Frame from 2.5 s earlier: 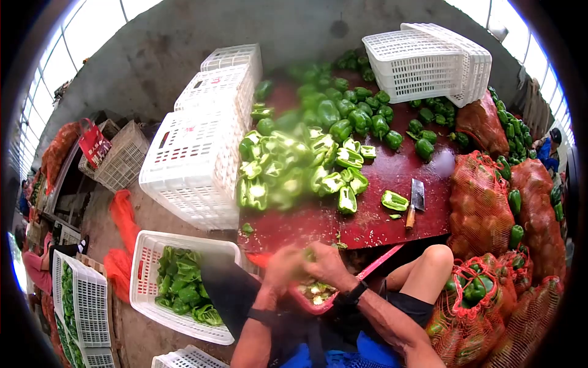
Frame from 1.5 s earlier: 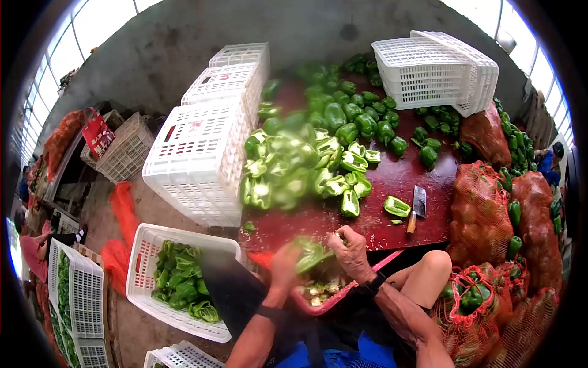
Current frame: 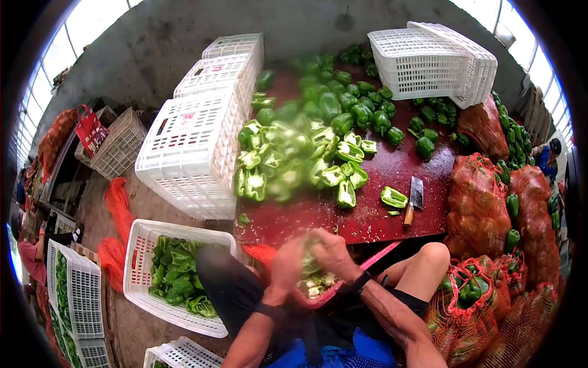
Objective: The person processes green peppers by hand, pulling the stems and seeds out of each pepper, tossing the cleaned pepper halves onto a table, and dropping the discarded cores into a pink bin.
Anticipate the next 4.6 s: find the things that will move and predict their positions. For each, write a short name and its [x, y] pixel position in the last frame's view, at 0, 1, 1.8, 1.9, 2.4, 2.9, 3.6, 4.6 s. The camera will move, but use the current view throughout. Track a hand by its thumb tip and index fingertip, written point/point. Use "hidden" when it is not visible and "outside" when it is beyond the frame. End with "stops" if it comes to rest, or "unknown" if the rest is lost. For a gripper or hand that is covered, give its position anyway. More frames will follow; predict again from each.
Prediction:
green pepper half: [311, 250] [318, 226] hidden hidden hidden hidden hidden hidden
green pepper half: [346, 194] [346, 194] [341, 192] [344, 191] [336, 198] [336, 204] [300, 261] [300, 222]
left hand: [302, 247]/[303, 239] [303, 245]/[301, 243] [304, 245]/[303, 243] [307, 247]/[308, 242] [306, 248]/[305, 246] [302, 244]/[302, 241] [297, 246]/[301, 237] [298, 236]/[298, 226]
right hand: [317, 243]/[309, 236] [318, 233]/[327, 220] [341, 185]/[345, 184] [349, 192]/[353, 190] [330, 202]/[343, 199] [325, 212]/[328, 212] [292, 271]/[295, 267] [302, 228]/[304, 215]

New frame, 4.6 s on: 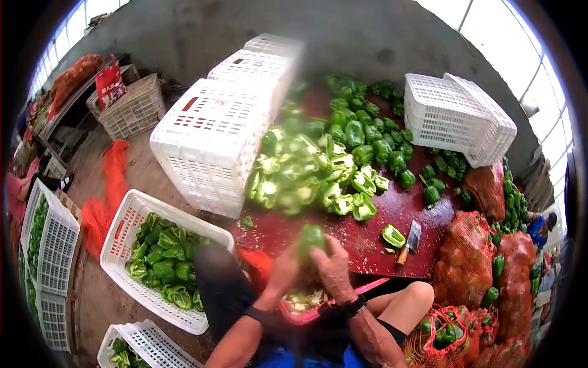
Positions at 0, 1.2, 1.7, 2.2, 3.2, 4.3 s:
green pepper half: hidden [286, 209] [307, 252] [301, 256] [305, 267] [303, 286]
left hand: [306, 253]/[306, 244] [292, 252]/[291, 246] [295, 251]/[300, 244] [297, 252]/[303, 251] [311, 264]/[316, 256] [312, 256]/[320, 267]
right hand: [314, 247]/[317, 235] [287, 209]/[286, 204] [308, 256]/[303, 235] [305, 260]/[306, 237] [308, 266]/[305, 252] [315, 275]/[320, 275]

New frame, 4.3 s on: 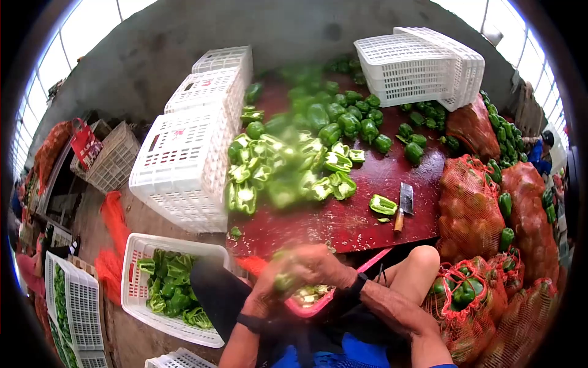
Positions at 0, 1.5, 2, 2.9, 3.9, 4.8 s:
green pepper half: [286, 279] [279, 268] [233, 257] hidden hidden hidden
green pepper half: [383, 205] [383, 205] [383, 205] [352, 204] [277, 279] hidden
left hand: [286, 249]/[297, 257] [270, 256]/[278, 246] [226, 252]/[229, 239] [240, 251]/[237, 239] [247, 266]/[272, 249] [148, 282]/[144, 276]
right hand: [295, 267]/[301, 265] [297, 252]/[288, 250] [293, 262]/[292, 257] [345, 207]/[349, 202] [319, 268]/[328, 266] [345, 180]/[348, 177]

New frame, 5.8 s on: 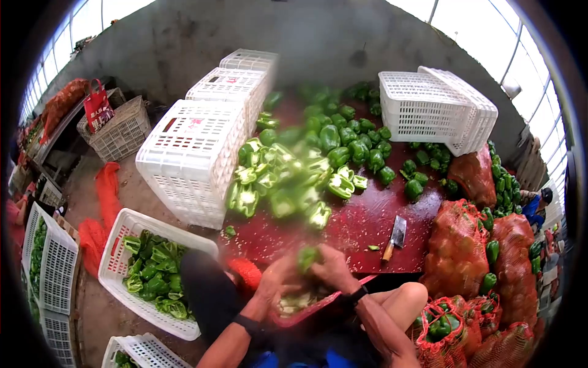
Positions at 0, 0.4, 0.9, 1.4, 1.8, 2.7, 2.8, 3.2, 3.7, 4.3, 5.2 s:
green pepper half: [308, 259] [283, 275] [280, 272] [282, 263] [280, 263] [326, 249] [336, 242] [198, 215] hidden hidden hidden
green pepper half: [319, 215] [319, 215] [319, 215] [319, 215] [319, 215] [319, 215] [319, 215] [319, 215] [319, 210] [275, 268] hidden
left hand: [285, 261]/[293, 257] [287, 276]/[286, 267] [269, 265]/[276, 257] [280, 266]/[283, 256] [275, 265]/[277, 255] [286, 270]/[286, 268] [291, 273]/[291, 272] [289, 285]/[288, 270] [286, 274]/[286, 272] [262, 257]/[271, 254] unknown
right hand: [308, 265]/[311, 249] [284, 282]/[288, 270] [307, 266]/[306, 265] [291, 270]/[288, 265] [289, 271]/[286, 266] [325, 254]/[330, 247] [331, 245]/[335, 241] [219, 214]/[223, 205] [312, 214]/[327, 218] [274, 271]/[272, 268] unknown

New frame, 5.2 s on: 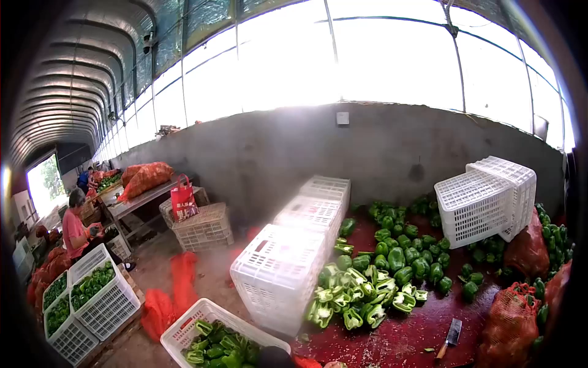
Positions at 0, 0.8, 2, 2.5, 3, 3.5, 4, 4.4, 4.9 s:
green pepper half: hidden [337, 366] [384, 347] [258, 324] hidden hidden hidden hidden hidden
green pepper half: [353, 318] [353, 318] [353, 318] [350, 319] [347, 319] [346, 345] outside outside outside

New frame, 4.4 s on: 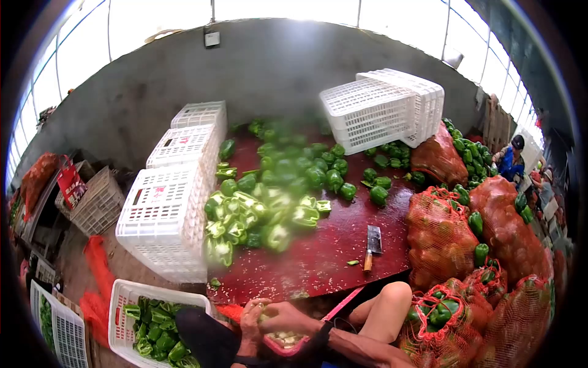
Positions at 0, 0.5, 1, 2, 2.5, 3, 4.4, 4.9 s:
green pepper half: [265, 317] [264, 322] [264, 314] [248, 303] [253, 302] [293, 270] hidden hidden
green pepper half: [278, 238] [278, 238] [278, 238] [278, 238] [278, 238] [278, 238] [273, 252] [259, 299]
left hand: [259, 307]/[266, 302] [260, 309]/[266, 305] [261, 303]/[267, 296] [234, 297]/[242, 287] [243, 300]/[252, 290] [257, 300]/[257, 296] [266, 304]/[267, 301] [244, 297]/[251, 290]
right hand: [264, 325]/[261, 320] [262, 327]/[257, 314] [265, 327]/[259, 313] [274, 328]/[281, 319] [262, 304]/[257, 294] [301, 273]/[295, 257] [273, 251]/[277, 241] [258, 292]/[254, 285]

